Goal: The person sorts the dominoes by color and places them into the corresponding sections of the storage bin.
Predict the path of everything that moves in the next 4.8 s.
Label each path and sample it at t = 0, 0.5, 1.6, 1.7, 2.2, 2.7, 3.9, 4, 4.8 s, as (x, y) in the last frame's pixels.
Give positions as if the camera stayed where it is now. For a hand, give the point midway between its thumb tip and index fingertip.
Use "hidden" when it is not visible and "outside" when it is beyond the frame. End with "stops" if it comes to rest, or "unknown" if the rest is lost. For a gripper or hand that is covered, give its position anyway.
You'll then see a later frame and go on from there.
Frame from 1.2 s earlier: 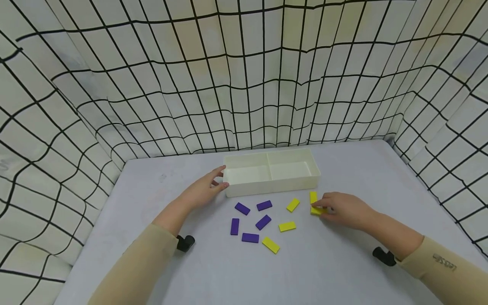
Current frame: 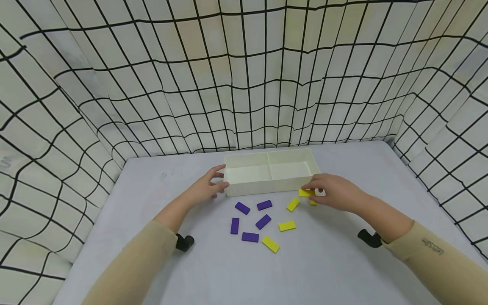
yellow domino: (307, 193) (293, 183) (256, 168) (253, 170) (245, 174) stops
right hand: (296, 196) (284, 185) (246, 171) (243, 172) (236, 174) (235, 177) (233, 172) (234, 172) (258, 178)

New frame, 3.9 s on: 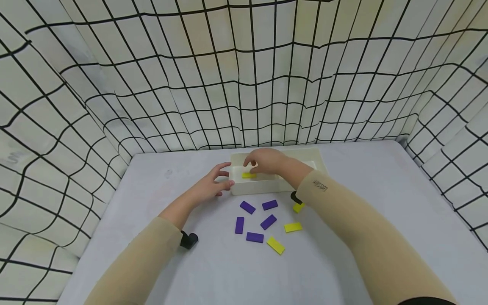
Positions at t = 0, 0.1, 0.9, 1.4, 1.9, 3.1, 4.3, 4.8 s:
yellow domino: (321, 200) (321, 200) (321, 200) (321, 200) (321, 200) (322, 201) (317, 190) (291, 174)
right hand: (238, 171) (240, 170) (264, 178) (292, 191) (312, 196) (312, 204) (306, 191) (280, 176)

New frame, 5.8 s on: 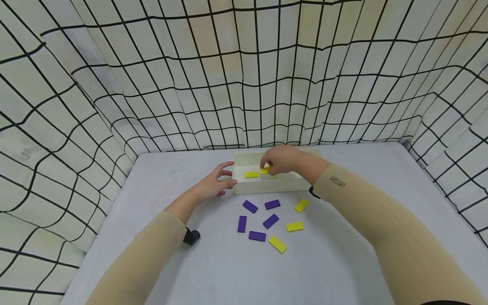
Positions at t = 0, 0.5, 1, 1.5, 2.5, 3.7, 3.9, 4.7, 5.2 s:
yellow domino: (302, 205) (302, 205) (302, 205) (302, 205) (302, 205) (301, 205) (302, 205) (302, 205) (300, 194)
right hand: (255, 171) (255, 174) (256, 173) (253, 171) (265, 182) (291, 209) (291, 209) (291, 208) (288, 197)

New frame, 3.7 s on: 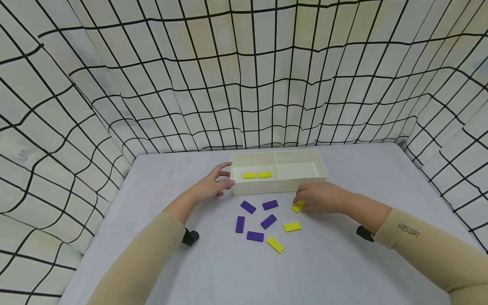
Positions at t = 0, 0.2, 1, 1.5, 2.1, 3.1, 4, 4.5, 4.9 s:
yellow domino: (299, 205) (299, 206) (300, 205) (297, 194) (283, 180) (257, 164) (250, 171) stops
right hand: (289, 209) (289, 209) (289, 208) (286, 197) (272, 181) (246, 167) (241, 172) stops

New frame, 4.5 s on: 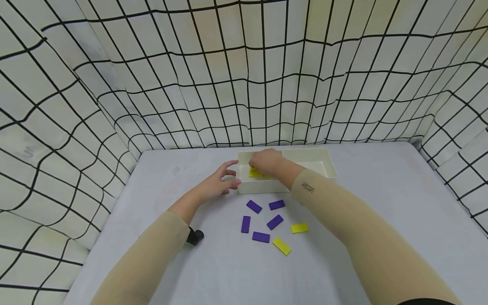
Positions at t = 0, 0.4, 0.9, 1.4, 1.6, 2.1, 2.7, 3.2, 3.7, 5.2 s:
yellow domino: (300, 228) (300, 228) (300, 228) (300, 228) (300, 228) (300, 228) (300, 228) (300, 228) (299, 228) (295, 201)
right hand: (246, 170) (244, 170) (245, 170) (245, 167) (248, 166) (265, 173) (285, 193) (291, 214) (288, 226) (282, 203)

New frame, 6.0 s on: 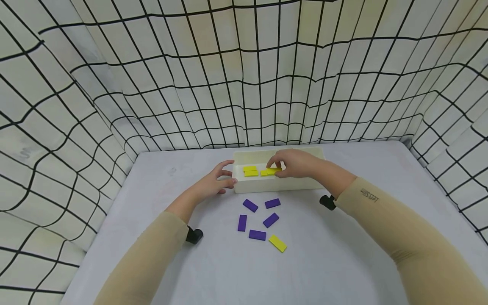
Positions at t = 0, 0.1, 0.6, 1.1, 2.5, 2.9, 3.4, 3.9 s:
right hand: (262, 172) (260, 170) (255, 167) (255, 167) (255, 168) (252, 167) (256, 169) (260, 177)

